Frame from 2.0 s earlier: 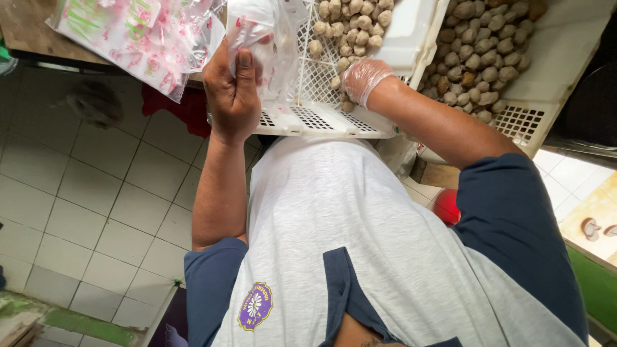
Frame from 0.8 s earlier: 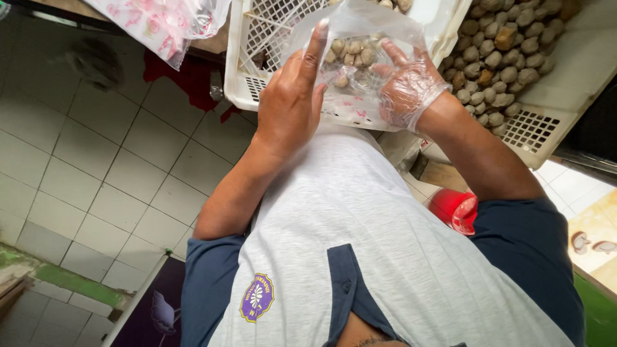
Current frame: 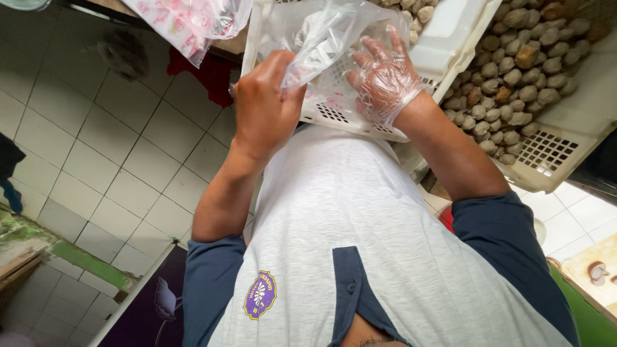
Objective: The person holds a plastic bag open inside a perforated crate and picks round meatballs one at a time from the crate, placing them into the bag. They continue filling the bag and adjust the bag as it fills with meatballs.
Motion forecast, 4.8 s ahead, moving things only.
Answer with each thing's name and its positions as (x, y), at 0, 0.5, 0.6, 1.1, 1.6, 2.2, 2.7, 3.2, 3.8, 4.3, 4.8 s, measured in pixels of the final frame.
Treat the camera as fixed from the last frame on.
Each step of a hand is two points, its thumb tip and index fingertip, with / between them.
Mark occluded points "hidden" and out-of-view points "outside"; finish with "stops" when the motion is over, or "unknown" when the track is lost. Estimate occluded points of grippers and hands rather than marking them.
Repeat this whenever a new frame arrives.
clear plastic bag with pink print: (333, 60) (319, 53) (319, 51) (312, 49) (310, 58) (333, 66) (331, 68) (339, 78) (348, 68) (336, 63) (343, 70)
left hand: (294, 75)/(296, 56) (292, 72)/(297, 57) (291, 71)/(297, 60) (283, 68)/(286, 50) (273, 65)/(279, 52) (296, 95)/(295, 74) (291, 94)/(293, 68) (298, 56)/(312, 55) (299, 33)/(325, 47) (304, 37)/(330, 58) (298, 27)/outside
right hand: (366, 101)/(354, 73) (348, 58)/(341, 55) (336, 49)/(333, 38) (336, 70)/(306, 50) (321, 65)/(301, 49) (376, 85)/(366, 73) (376, 105)/(365, 94) (383, 114)/(378, 110) (398, 38)/(403, 33) (363, 60)/(365, 61) (385, 78)/(412, 41)

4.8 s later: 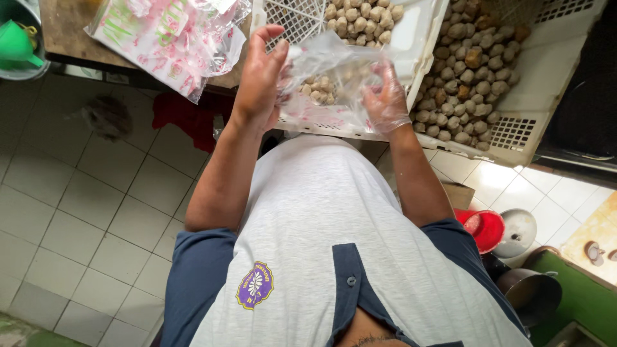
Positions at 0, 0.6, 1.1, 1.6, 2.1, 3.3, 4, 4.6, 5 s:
clear plastic bag with pink print: (330, 85) (326, 82) (340, 68) (338, 78) stops
left hand: (291, 47)/(279, 23) (266, 38)/(279, 41) (301, 56)/(314, 60) (304, 65)/(302, 50) (310, 66)/(302, 50) (307, 67)/(305, 54) stops
right hand: (364, 90)/(380, 57) (361, 78)/(359, 78) (329, 109)/(322, 85) (344, 124)/(341, 106) (384, 15)/(381, 8) (383, 34)/(380, 26) (371, 22)/(357, 12) (375, 44)/(369, 39) (362, 12)/(348, 3)

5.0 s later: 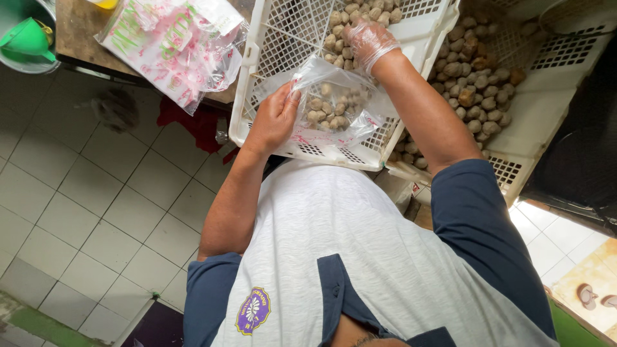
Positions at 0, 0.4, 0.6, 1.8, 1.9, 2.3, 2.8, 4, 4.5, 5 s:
clear plastic bag with pink print: (330, 104) (330, 106) (330, 104) (329, 104) (330, 104) (323, 103) (329, 106) (325, 118) stops
left hand: (299, 93)/(302, 80) (298, 92)/(300, 80) (298, 91)/(300, 79) (297, 93)/(300, 81) (298, 91)/(301, 80) (300, 103)/(306, 93) (299, 119)/(311, 110) (306, 122)/(315, 115) (301, 118)/(312, 114) (307, 125)/(312, 117)
right hand: (362, 42)/(350, 32) (357, 86)/(348, 71) (350, 52)/(343, 48) unknown

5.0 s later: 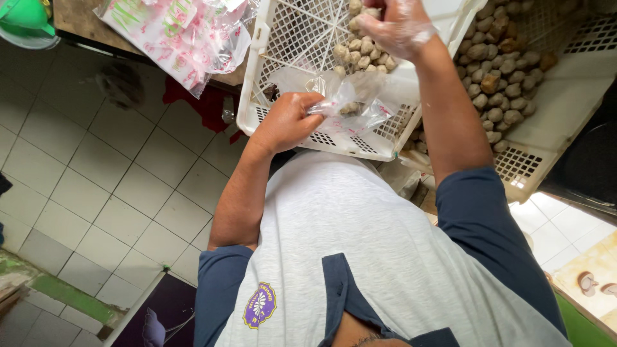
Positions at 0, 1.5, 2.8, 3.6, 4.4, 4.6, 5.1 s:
left hand: (318, 113)/(324, 105) (316, 113)/(325, 110) (316, 86)/(323, 77) (315, 86)/(318, 83) stops
right hand: (361, 21)/(363, 18) (362, 48)/(363, 50) (367, 141)/(369, 130) (386, 50)/(390, 48) (385, 46)/(384, 37) (389, 42)/(382, 34) (368, 69)/(363, 63)

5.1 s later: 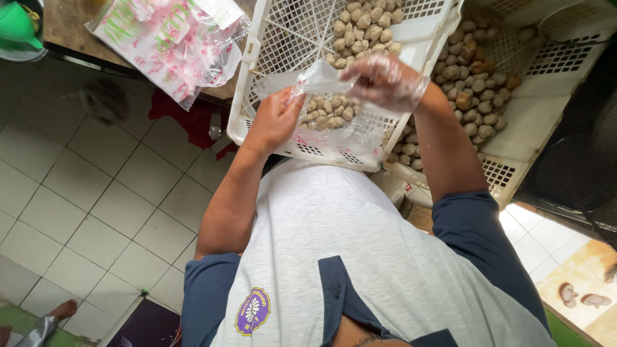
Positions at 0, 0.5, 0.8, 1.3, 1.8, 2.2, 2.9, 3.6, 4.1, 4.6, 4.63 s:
right hand: (353, 83)/(348, 78) (366, 39)/(368, 34) (354, 62)/(351, 57) (384, 39)/(384, 32) (383, 37)/(379, 26) (347, 74)/(340, 69) (369, 78)/(365, 72) (377, 61)/(378, 52) (377, 39)/(373, 29) (352, 96)/(340, 84) (349, 87)/(338, 77)

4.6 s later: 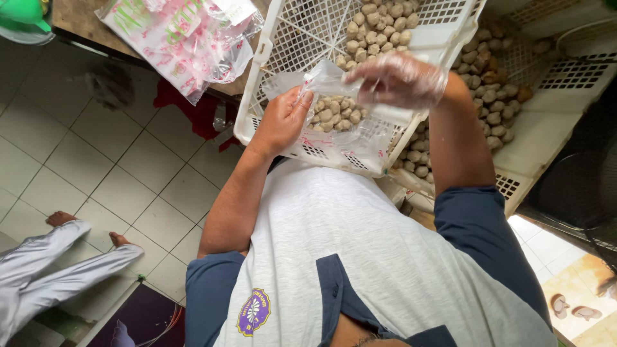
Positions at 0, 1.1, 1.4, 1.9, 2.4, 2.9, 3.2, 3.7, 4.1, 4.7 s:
right hand: (360, 92)/(348, 81) (361, 23)/(355, 16) (369, 29)/(364, 22) (373, 60)/(368, 60) (371, 48)/(373, 40) (394, 57)/(395, 51) (406, 61)/(404, 52) (388, 63)/(390, 59) (396, 57)/(396, 54) (380, 89)/(384, 82)

